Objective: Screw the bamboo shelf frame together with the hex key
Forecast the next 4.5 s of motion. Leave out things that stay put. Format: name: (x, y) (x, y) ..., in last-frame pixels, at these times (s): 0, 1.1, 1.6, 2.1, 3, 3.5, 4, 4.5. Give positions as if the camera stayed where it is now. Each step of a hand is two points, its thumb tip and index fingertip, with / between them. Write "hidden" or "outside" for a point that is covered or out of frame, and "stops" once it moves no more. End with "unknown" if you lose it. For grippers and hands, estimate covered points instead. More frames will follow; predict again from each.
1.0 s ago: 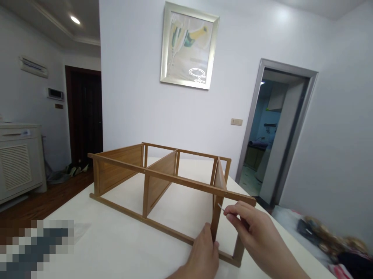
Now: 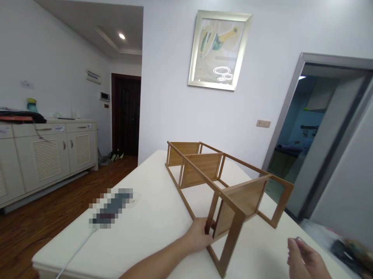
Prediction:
bamboo shelf frame: (216, 190) (217, 189) (215, 189) (219, 193) (231, 194) (242, 197) (240, 195) (240, 195)
small metal hex key: (300, 239) hidden hidden hidden hidden hidden hidden (184, 240)
left hand: (215, 239)/(218, 231) (176, 199)/(175, 192) (164, 191)/(167, 200) unknown
right hand: (291, 238)/(294, 243) (289, 267)/(273, 265) (274, 260)/(259, 256) (230, 263)/(222, 259) (220, 248)/(214, 249) (209, 242)/(204, 244) (196, 238)/(192, 239) (191, 241)/(188, 244)

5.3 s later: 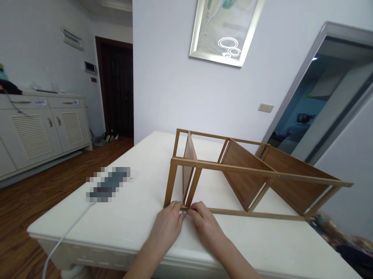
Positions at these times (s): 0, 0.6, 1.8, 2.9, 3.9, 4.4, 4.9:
right hand: (193, 214)/(184, 213) (188, 212)/(189, 211) (187, 209)/(187, 211) (198, 210)/(194, 214) (196, 216)/(191, 221) (196, 217)/(188, 219) (192, 214)/(188, 216)

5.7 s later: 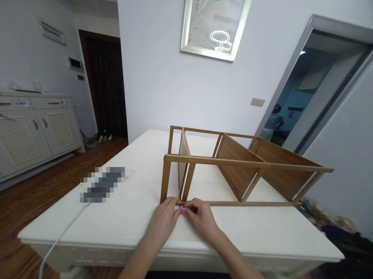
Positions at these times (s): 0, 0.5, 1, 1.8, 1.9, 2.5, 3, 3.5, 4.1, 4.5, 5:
right hand: (185, 207)/(183, 209) (185, 206)/(183, 205) (185, 206)/(183, 207) (186, 205)/(183, 205) (186, 204)/(183, 205) (188, 204)/(184, 205) (192, 205)/(189, 209) stops

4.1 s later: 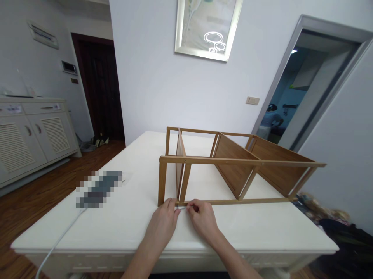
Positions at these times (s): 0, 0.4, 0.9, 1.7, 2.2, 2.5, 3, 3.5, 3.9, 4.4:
bamboo shelf frame: (230, 164) (230, 166) (230, 168) (246, 168) (242, 167) (240, 165) stops
small metal hex key: (182, 208) (182, 208) (182, 208) (199, 182) (193, 164) (192, 164) (190, 161) stops
left hand: (176, 207)/(178, 201) (176, 207)/(178, 201) (177, 208)/(179, 201) (182, 171)/(186, 160) (186, 165)/(190, 157) (186, 164)/(190, 156) (184, 162)/(189, 157) stops
right hand: (191, 207)/(186, 209) (190, 207)/(186, 209) (190, 208)/(185, 210) (202, 182)/(207, 186) (199, 157)/(200, 159) (196, 155)/(198, 157) (193, 153)/(197, 155) (187, 152)/(190, 154) (188, 152)/(193, 154) (192, 150)/(195, 154)

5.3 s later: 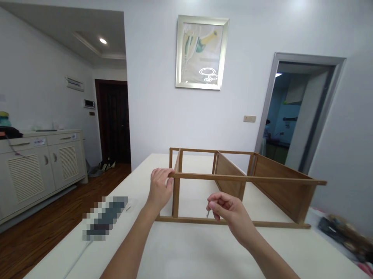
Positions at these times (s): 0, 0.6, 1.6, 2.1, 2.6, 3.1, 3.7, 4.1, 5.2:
bamboo shelf frame: (232, 184) (218, 188) stops
small metal hex key: (208, 212) (241, 230) (225, 230) stops
left hand: (169, 177)/(175, 174) (158, 168)/(154, 168) (223, 233)/(217, 230) (222, 232)/(218, 229) (223, 232)/(218, 230) (224, 232)/(218, 230) (223, 231)/(218, 229) stops
right hand: (208, 201)/(207, 201) (245, 222)/(241, 223) (229, 226)/(228, 229) (228, 226)/(228, 230) (228, 228)/(225, 231) (229, 227)/(226, 229) (227, 226)/(225, 227) (228, 226)/(225, 228) (229, 226)/(229, 230)

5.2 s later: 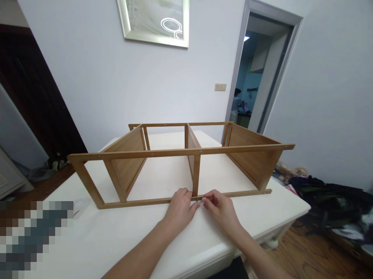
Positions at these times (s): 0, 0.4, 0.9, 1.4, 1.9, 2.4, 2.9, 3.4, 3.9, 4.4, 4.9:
small metal hex key: (199, 202) (201, 201) (201, 201) (200, 202) (201, 202) (200, 201) (204, 199) (211, 156) (206, 153) stops
left hand: (196, 202)/(194, 200) (196, 201)/(194, 201) (196, 201)/(194, 201) (195, 201)/(194, 201) (195, 202)/(194, 201) (194, 202)/(195, 201) (192, 195)/(196, 195) (205, 156)/(200, 144) (203, 154)/(202, 148) (204, 153)/(202, 149) (201, 151)/(201, 152)
right hand: (204, 196)/(204, 199) (207, 197)/(204, 198) (209, 198)/(208, 202) (210, 202)/(206, 207) (212, 204)/(207, 208) (212, 202)/(207, 206) (214, 197)/(207, 200) (222, 154)/(215, 158) (216, 149)/(208, 155) (217, 150)/(207, 156) (208, 150)/(209, 157)

